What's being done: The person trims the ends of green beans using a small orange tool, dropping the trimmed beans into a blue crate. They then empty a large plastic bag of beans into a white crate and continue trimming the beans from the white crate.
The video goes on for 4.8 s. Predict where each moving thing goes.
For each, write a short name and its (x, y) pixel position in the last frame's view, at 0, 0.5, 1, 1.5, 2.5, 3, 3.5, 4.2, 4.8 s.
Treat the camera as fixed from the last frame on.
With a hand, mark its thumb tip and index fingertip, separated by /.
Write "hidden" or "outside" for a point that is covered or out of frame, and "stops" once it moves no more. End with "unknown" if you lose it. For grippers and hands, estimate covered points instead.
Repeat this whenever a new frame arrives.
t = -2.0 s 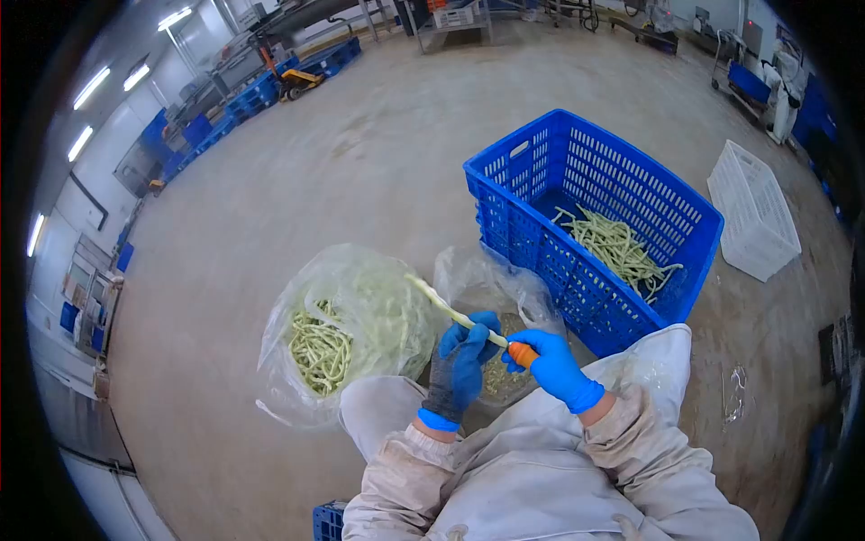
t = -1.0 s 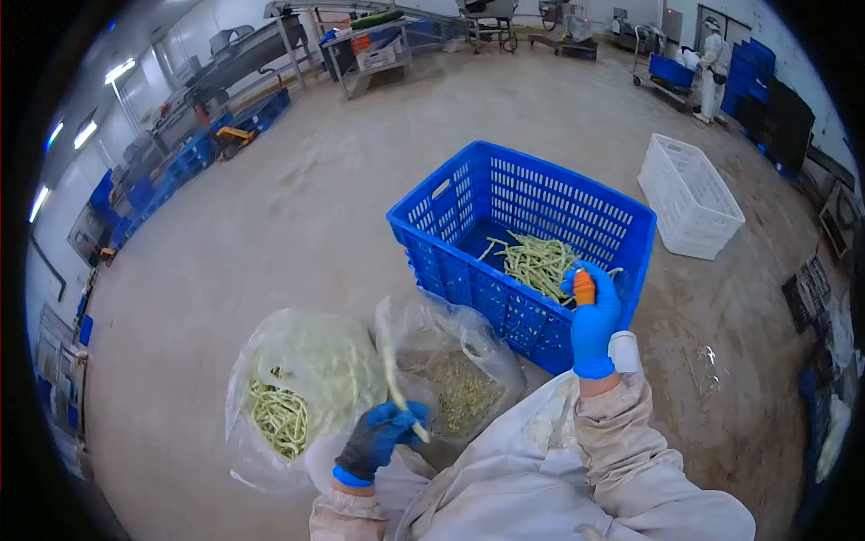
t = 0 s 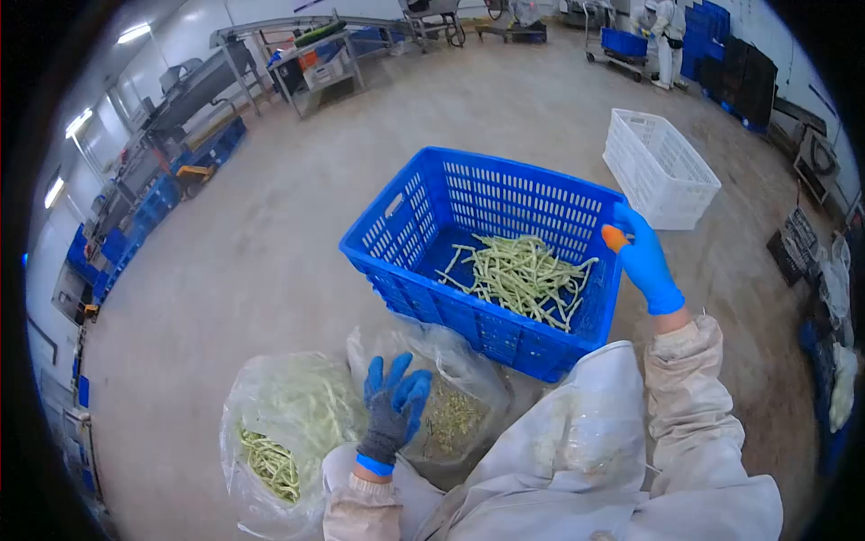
small orange trimming tool: (614, 238) (612, 227) (606, 239) (737, 403) (695, 179) (665, 209) (649, 97) (469, 47) (277, 81)
white plastic crate: (660, 169) (660, 169) (660, 169) (660, 169) (660, 169) (655, 172) (631, 132) (454, 89) (279, 136)
left hand: (420, 395)/(423, 380) (489, 297)/(481, 268) (485, 299)/(483, 287) (402, 368)/(386, 377) (585, 297)/(583, 306) (602, 158)/(600, 173) (714, 205)/(716, 220) (512, 155)/(514, 169) (353, 177)/(354, 191)
right hand: (605, 231)/(614, 208) (612, 223)/(621, 203) (606, 236)/(615, 214) (736, 412)/(738, 411) (693, 175)/(696, 173) (663, 208)/(659, 208) (643, 92)/(646, 105) (464, 47)/(464, 51) (274, 83)/(276, 88)

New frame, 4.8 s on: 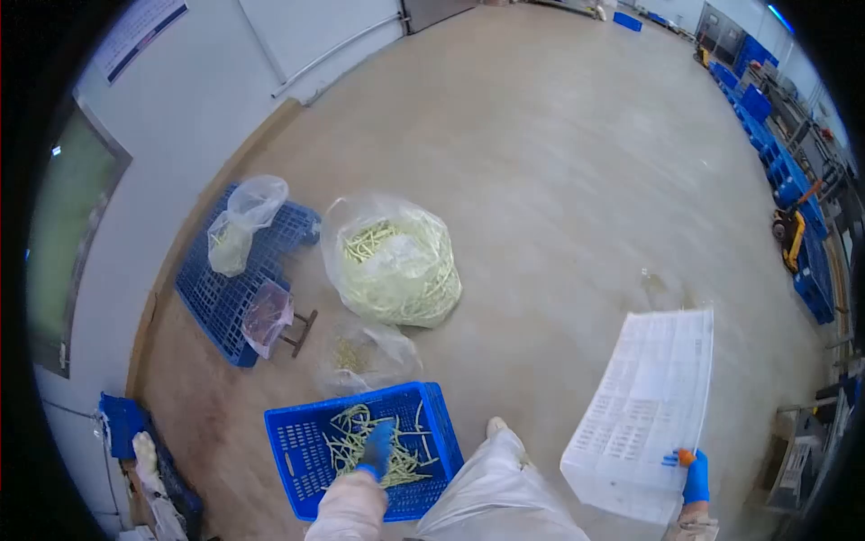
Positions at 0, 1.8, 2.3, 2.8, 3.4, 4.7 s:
small orange trimming tool: (685, 457) hidden hidden hidden (467, 124) (466, 103)
white plastic crate: (645, 410) hidden hidden hidden (482, 280) (414, 272)
large clear plastic bag: (392, 262) hidden hidden hidden (435, 182) (457, 173)
heap of green beans: (392, 268) hidden hidden hidden (436, 183) (456, 173)

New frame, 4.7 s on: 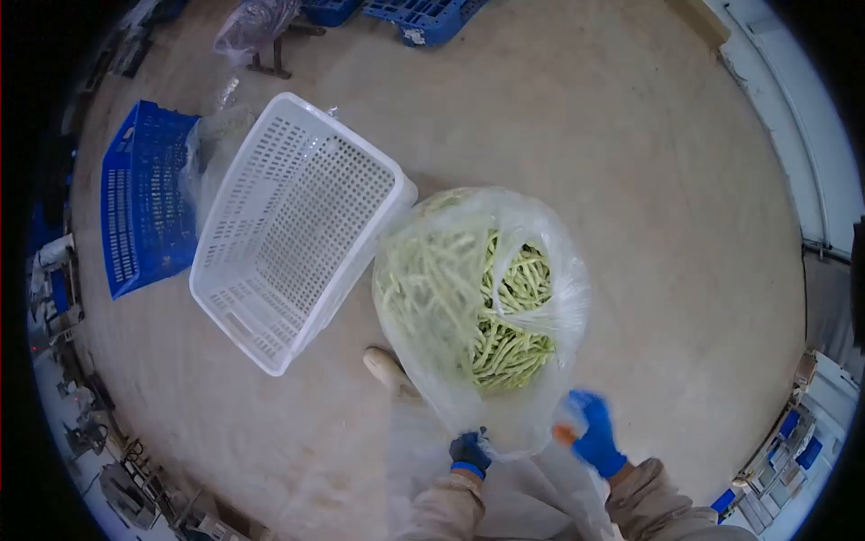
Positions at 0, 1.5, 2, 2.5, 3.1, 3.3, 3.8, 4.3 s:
small orange trimming tool: (564, 433) (613, 274) (666, 350) (733, 509) (737, 428) (802, 294) hidden hidden
large clear plastic bag: (480, 314) (477, 308) (477, 336) (466, 407) (345, 390) (324, 386) (292, 334) (246, 340)
heap of green beans: (480, 311) (478, 312) (480, 344) (458, 427) (346, 403) (325, 405) (290, 345) (250, 356)
left hand: (481, 430)/(485, 427) (461, 449)/(465, 444) (434, 468)/(442, 462) outside outside outside outside outside
right hand: (557, 428)/(576, 397) (610, 265)/(605, 273) (634, 305)/(633, 318) (726, 496)/(715, 499) (743, 387)/(734, 431) (787, 223)/(782, 246) unknown

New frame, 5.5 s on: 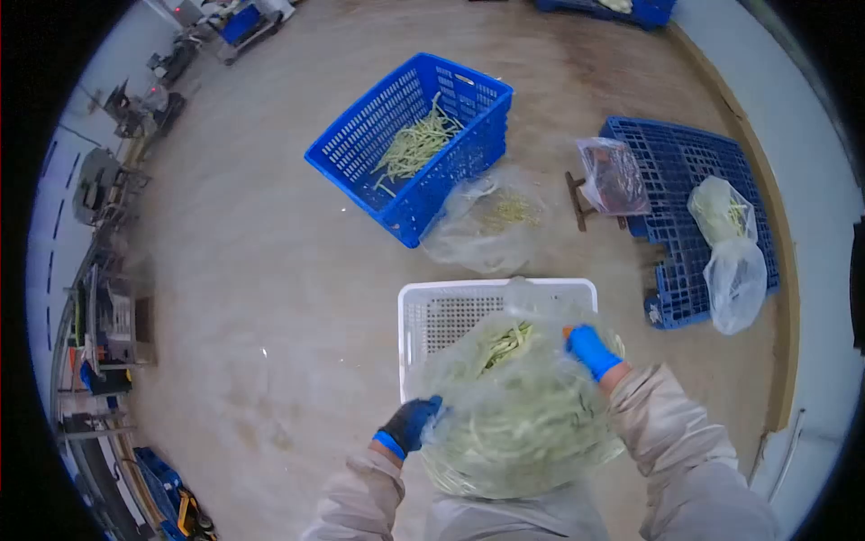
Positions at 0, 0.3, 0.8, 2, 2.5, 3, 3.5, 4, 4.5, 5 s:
small orange trimming tool: (568, 333) (589, 343) (616, 355) (630, 391) (668, 453) (667, 433) (698, 287) (606, 490) (644, 436) (573, 280)
large clear plastic bag: (516, 399) (498, 387) (494, 341) (505, 350) (525, 400) (520, 388) (576, 342) (544, 386) (554, 391) (541, 381)
heap of green beans: (516, 408) (498, 395) (493, 337) (495, 335) (509, 362) (495, 342) (525, 322) (524, 335) (530, 338) (516, 344)
left hand: (439, 411)/(444, 412) (435, 384)/(430, 369) (398, 411)/(386, 405) (411, 429)/(419, 446) (451, 512)/(440, 496) (455, 494)/(457, 482) (521, 435)/(528, 448) (597, 351)/(551, 355) (553, 448)/(551, 447) (554, 459)/(556, 447)
right hand: (561, 333)/(560, 337) (526, 319)/(530, 314) (612, 354)/(614, 344) (625, 388)/(620, 399) (666, 447)/(669, 464) (658, 424)/(656, 441) (692, 289)/(688, 300) (602, 494)/(603, 486) (639, 444)/(630, 431) (570, 278)/(574, 276)

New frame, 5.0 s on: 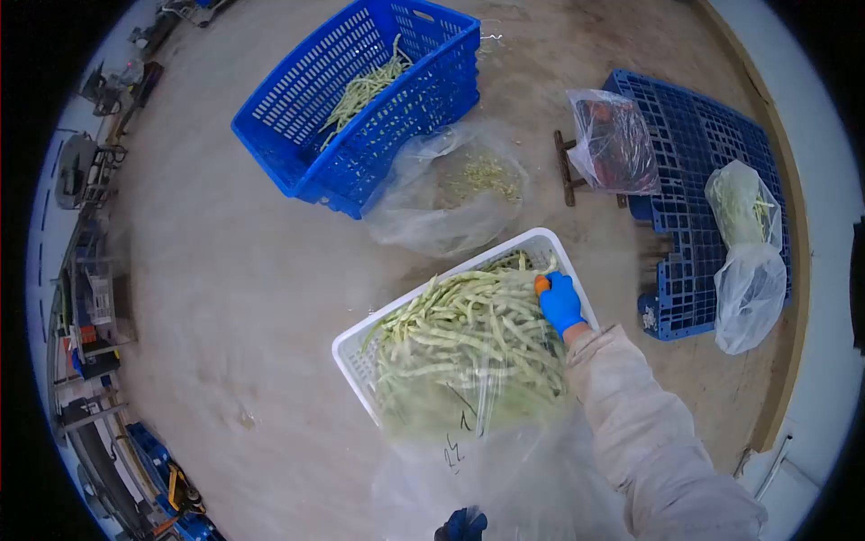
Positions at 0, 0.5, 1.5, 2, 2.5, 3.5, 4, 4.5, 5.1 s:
small orange trimming tool: (542, 284) (552, 368) (590, 409) (600, 408) (547, 462) (567, 519) outside (841, 385) (773, 307)
large clear plastic bag: (476, 426) (480, 419) (540, 406) (499, 440) (485, 461) (479, 532) (476, 532) (821, 336) (781, 278)
small bunch of green beans: hidden hidden (547, 298) (597, 278) stops
left hand: (475, 526)/(480, 514) (438, 486)/(429, 471) (594, 363)/(592, 357) (550, 423)/(552, 391) (408, 465)/(415, 472) outside outside outside/(518, 539) (656, 356)/(632, 336)
right hand: (538, 281)/(546, 278) (550, 363)/(548, 364) (587, 400)/(587, 387) (592, 407)/(598, 393) (540, 464)/(539, 467) outside outside (841, 382)/(843, 371) (772, 305)/(782, 290)

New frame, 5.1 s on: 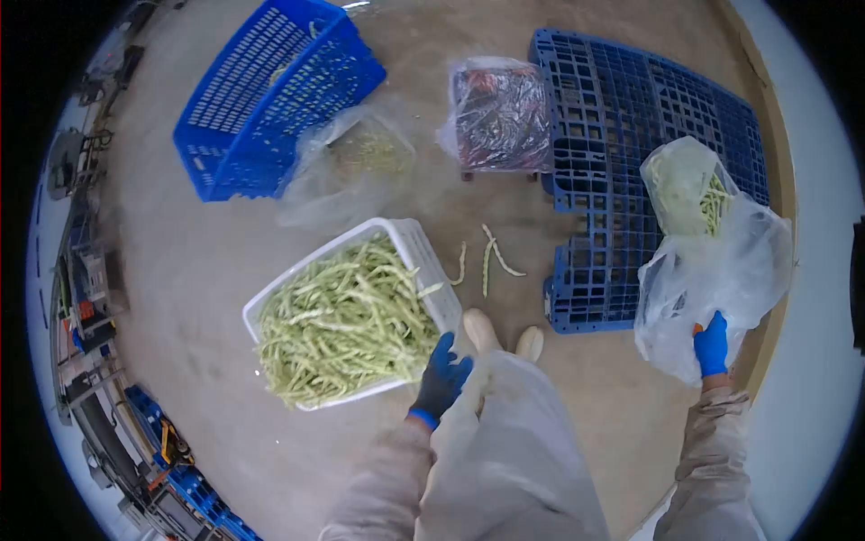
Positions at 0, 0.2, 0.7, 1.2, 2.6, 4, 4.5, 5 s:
small orange trimming tool: (697, 330) (693, 316) (702, 344) (652, 341) hidden hidden (270, 92) hidden
large clear plastic bag: (716, 298) (689, 288) (674, 279) (674, 279) hidden hidden hidden hidden
small bunch of green beans: (487, 261) (487, 261) (483, 240) (498, 258) (214, 176) (293, 160) (306, 144) (309, 135)
left hand: (469, 364)/(449, 336) (497, 280)/(470, 270) (489, 258)/(467, 244) (506, 252)/(501, 253) (216, 180)/(237, 158) (311, 162)/(307, 172) (322, 148)/(316, 160) (331, 134)/(319, 148)
right hand: (697, 328)/(718, 311) (701, 307)/(716, 291) (700, 335)/(697, 340) (648, 332)/(643, 341) unknown

